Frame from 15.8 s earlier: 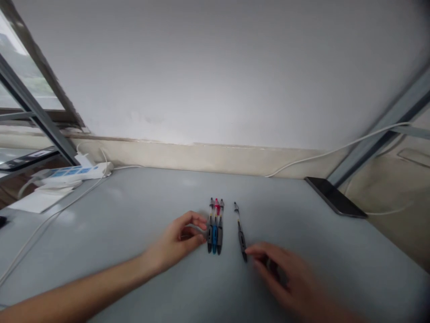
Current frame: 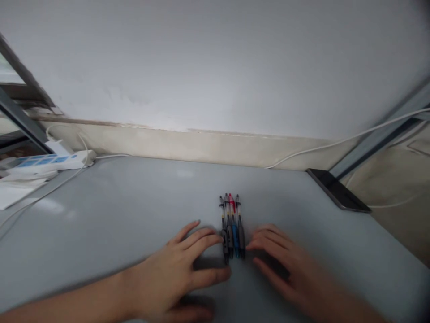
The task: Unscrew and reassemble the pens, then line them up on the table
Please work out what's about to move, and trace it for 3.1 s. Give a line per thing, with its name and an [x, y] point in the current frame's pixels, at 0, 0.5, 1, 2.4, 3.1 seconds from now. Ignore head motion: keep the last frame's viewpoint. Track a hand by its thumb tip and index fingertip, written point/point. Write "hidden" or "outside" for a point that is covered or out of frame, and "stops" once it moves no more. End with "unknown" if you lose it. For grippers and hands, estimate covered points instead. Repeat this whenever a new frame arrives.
black-grip gel pen: [224, 231] [225, 228] [224, 225] [221, 217] [250, 253]
left hand: [206, 318]/[232, 276] [203, 311]/[232, 267] [202, 303]/[227, 265] [197, 269]/[215, 272] [195, 256]/[211, 254]
right hand: [256, 257]/[246, 254] [255, 260]/[246, 261] [256, 257]/[250, 265] [226, 270]/[218, 257] [279, 279]/[264, 284]

